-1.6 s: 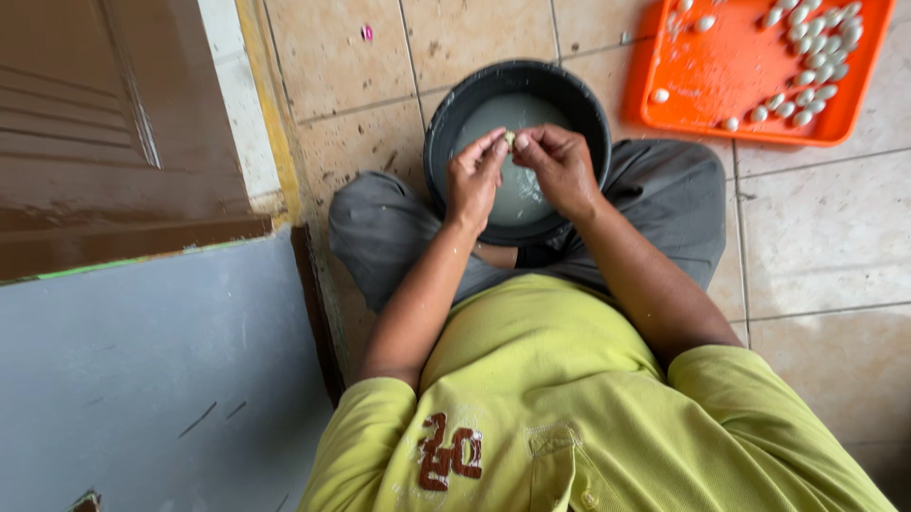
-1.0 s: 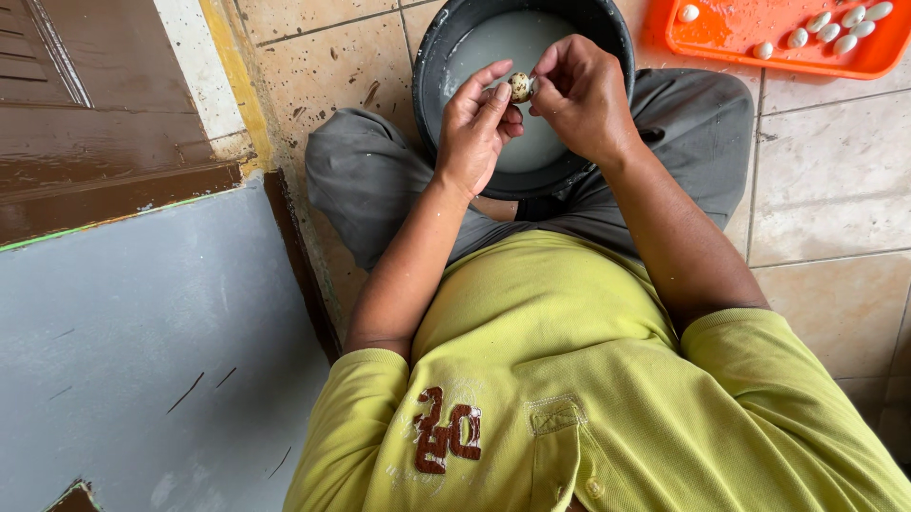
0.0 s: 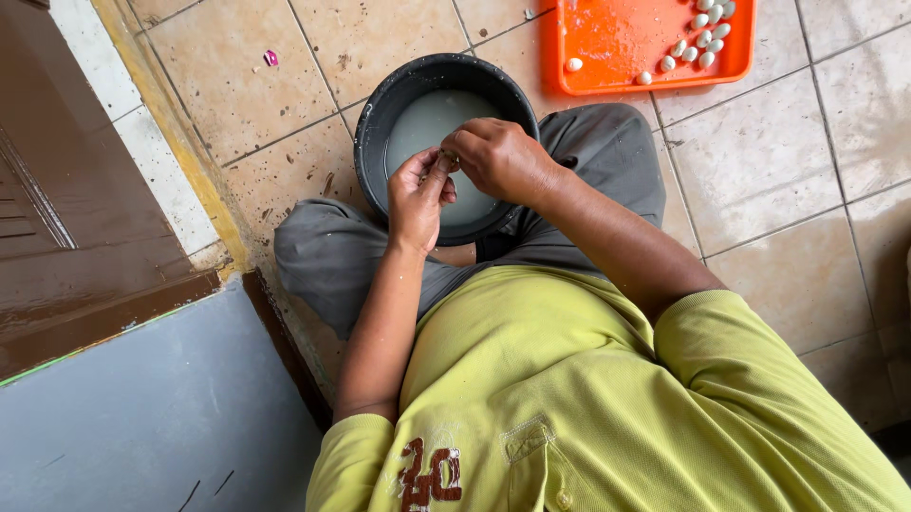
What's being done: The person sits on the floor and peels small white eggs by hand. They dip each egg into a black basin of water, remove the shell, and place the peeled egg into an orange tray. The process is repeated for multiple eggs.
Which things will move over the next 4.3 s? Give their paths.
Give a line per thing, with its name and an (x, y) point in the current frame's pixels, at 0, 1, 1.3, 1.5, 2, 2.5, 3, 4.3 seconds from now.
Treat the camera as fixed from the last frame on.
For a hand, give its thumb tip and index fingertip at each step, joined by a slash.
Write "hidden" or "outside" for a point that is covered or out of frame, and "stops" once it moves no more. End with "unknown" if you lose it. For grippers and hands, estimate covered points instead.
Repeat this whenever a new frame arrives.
right hand: (458, 160)/(449, 147) (464, 143)/(457, 134) (459, 143)/(457, 139) (464, 142)/(466, 137) (461, 148)/(459, 138) (464, 144)/(465, 137) (475, 136)/(471, 131) (464, 144)/(459, 137)

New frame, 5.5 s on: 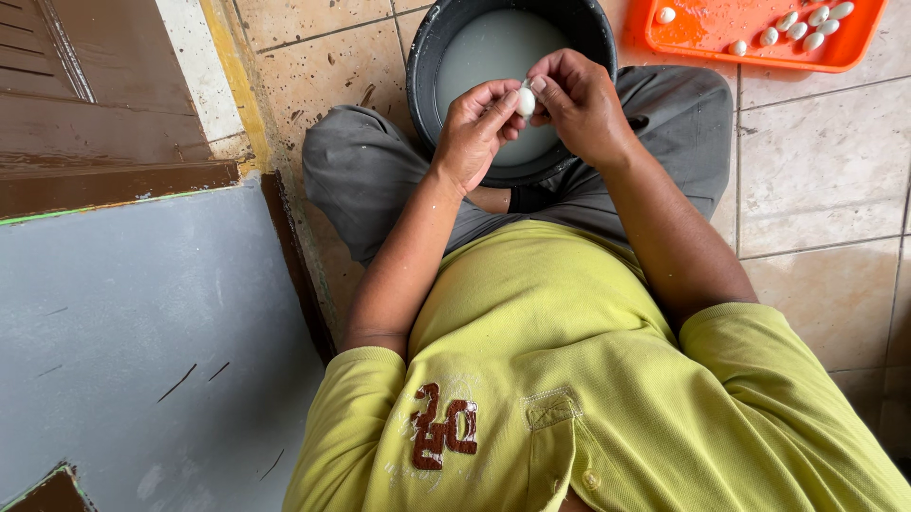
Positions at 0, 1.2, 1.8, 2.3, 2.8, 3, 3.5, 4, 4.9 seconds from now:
small quail egg: (525, 101) (727, 41) hidden hidden hidden hidden hidden hidden hidden
small quail egg: hidden (540, 105) hidden hidden (523, 90) (520, 89) (533, 96) (523, 104) (530, 105)
left hand: (515, 96)/(525, 91) (543, 103)/(551, 77) (529, 89)/(522, 76) (496, 91)/(497, 85) (519, 97)/(520, 80) (515, 93)/(520, 76) (532, 98)/(532, 87) (521, 101)/(526, 86) (521, 112)/(526, 99)
right hand: (534, 78)/(532, 82) (743, 5)/(728, 5) (525, 114)/(531, 79) (500, 184)/(497, 178) (535, 90)/(530, 93) (532, 96)/(531, 91) (544, 102)/(551, 85) (565, 98)/(557, 81) (542, 110)/(546, 99)

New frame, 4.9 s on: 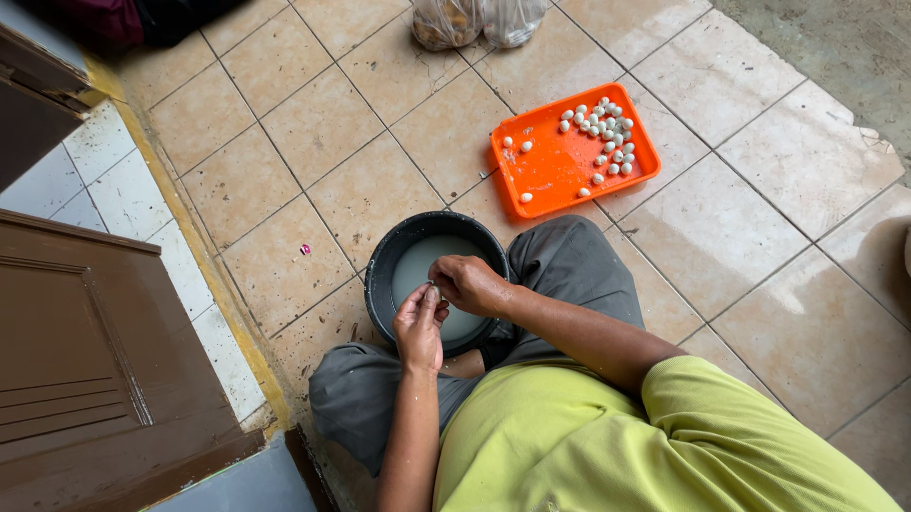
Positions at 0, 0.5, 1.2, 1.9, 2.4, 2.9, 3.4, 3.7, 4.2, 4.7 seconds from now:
left hand: (429, 293)/(431, 283) (428, 292)/(421, 281) (412, 293)/(415, 277) (420, 291)/(425, 275) (417, 295)/(421, 284) (427, 301)/(430, 292) (416, 297)/(410, 287) (436, 302)/(423, 294) (413, 302)/(416, 286) (426, 302)/(428, 288)
right hand: (437, 285)/(435, 278) (429, 286)/(424, 281) (444, 278)/(429, 270) (432, 274)/(431, 271) (439, 267)/(431, 264) (435, 285)/(431, 279) (428, 289)/(428, 284) (431, 287)/(434, 284) (439, 280)/(431, 275) (437, 282)/(431, 275)

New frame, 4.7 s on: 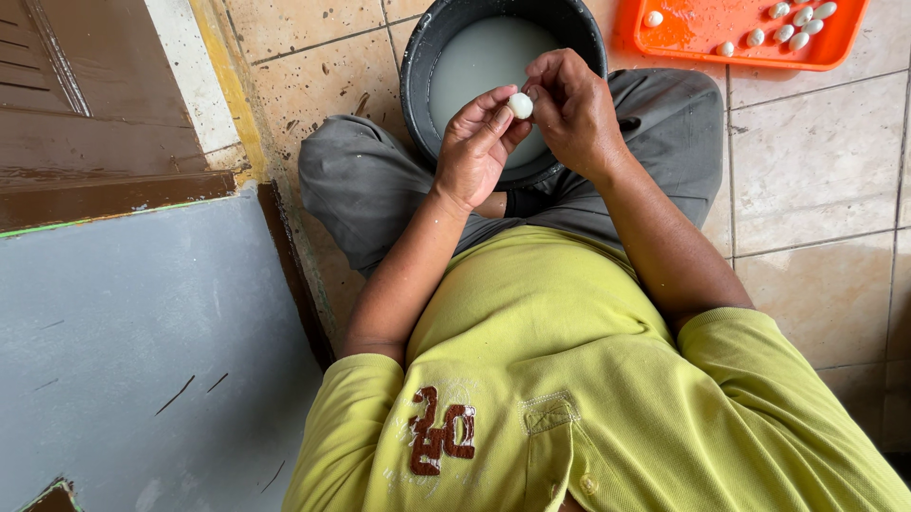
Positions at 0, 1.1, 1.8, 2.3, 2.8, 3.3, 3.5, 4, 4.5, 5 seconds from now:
small quail egg: (521, 105) (510, 107) (521, 108) (509, 105) (629, 72) hidden hidden hidden hidden hidden
left hand: (504, 111)/(514, 92) (512, 111)/(515, 82) (511, 114)/(518, 87) (497, 111)/(510, 82) (527, 86)/(514, 54) (507, 39)/(483, 21) (504, 33)/(486, 27) (495, 42)/(478, 51) (490, 71)/(476, 88) (493, 64)/(490, 91)
right hand: (533, 90)/(531, 77) (532, 99)/(527, 88) (536, 97)/(542, 88) (564, 85)/(550, 75) (642, 37)/(629, 41) outside (506, 49)/(500, 34) (488, 67)/(491, 60) (493, 99)/(500, 91) (480, 116)/(491, 109)

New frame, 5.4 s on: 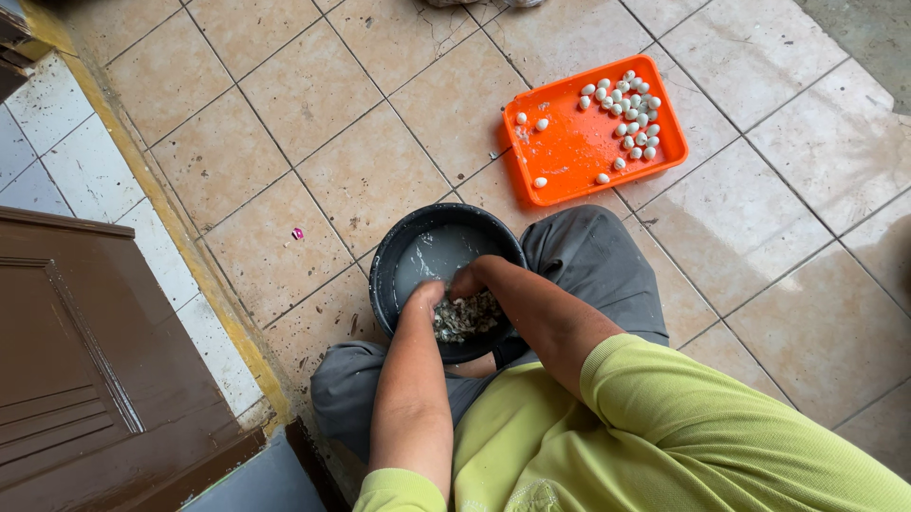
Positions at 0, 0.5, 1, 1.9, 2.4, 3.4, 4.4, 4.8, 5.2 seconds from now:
handful of broken eggshells: (464, 314) (449, 290) (449, 282) hidden hidden hidden hidden hidden hidden
left hand: (443, 261)/(459, 276) (423, 270)/(449, 268) (435, 283)/(422, 278) (437, 283)/(440, 280) (402, 283)/(390, 268) (389, 274)/(379, 284) (378, 271)/(369, 282) (377, 277)/(369, 288) (381, 280)/(372, 292)
right hand: (447, 303)/(457, 295) (438, 265)/(428, 273) (437, 280)/(439, 263) (458, 284)/(455, 277) (468, 326)/(460, 317) (481, 269)/(471, 266) (458, 324)/(447, 317) (448, 305)/(436, 298) (457, 307)/(443, 300)

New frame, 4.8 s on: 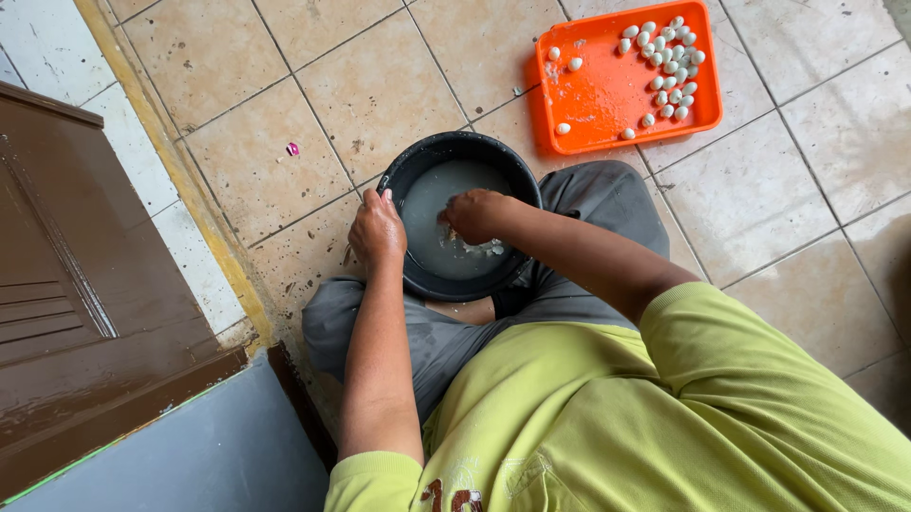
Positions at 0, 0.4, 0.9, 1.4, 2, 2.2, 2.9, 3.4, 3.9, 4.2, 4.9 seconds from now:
black plastic basin: (458, 216) (458, 216) (458, 216) (458, 216) (458, 216) (458, 216) (425, 186) (349, 175) (304, 189) (309, 187) (321, 187)
orange tray of peeled eggs: (628, 78) (628, 78) (628, 78) (628, 78) (659, 58) (693, 66) (725, 110) stops
left hand: (388, 192)/(377, 203) (391, 196)/(379, 208) (393, 197)/(382, 209) (396, 195)/(384, 206) (415, 160)/(402, 170) (415, 156)/(402, 165) (364, 174)/(356, 189) (293, 205)/(296, 220) (252, 236)/(257, 251) (261, 229)/(253, 242) (366, 204)/(352, 205)
right hand: (456, 232)/(443, 225) (469, 233)/(455, 224) (480, 237)/(461, 231) (636, 110)/(642, 103) (697, 89)/(688, 87) (732, 108)/(714, 106) (702, 296)/(703, 298) (695, 363)/(686, 370) (697, 366)/(691, 369) (698, 356)/(694, 358) (704, 335)/(699, 337)

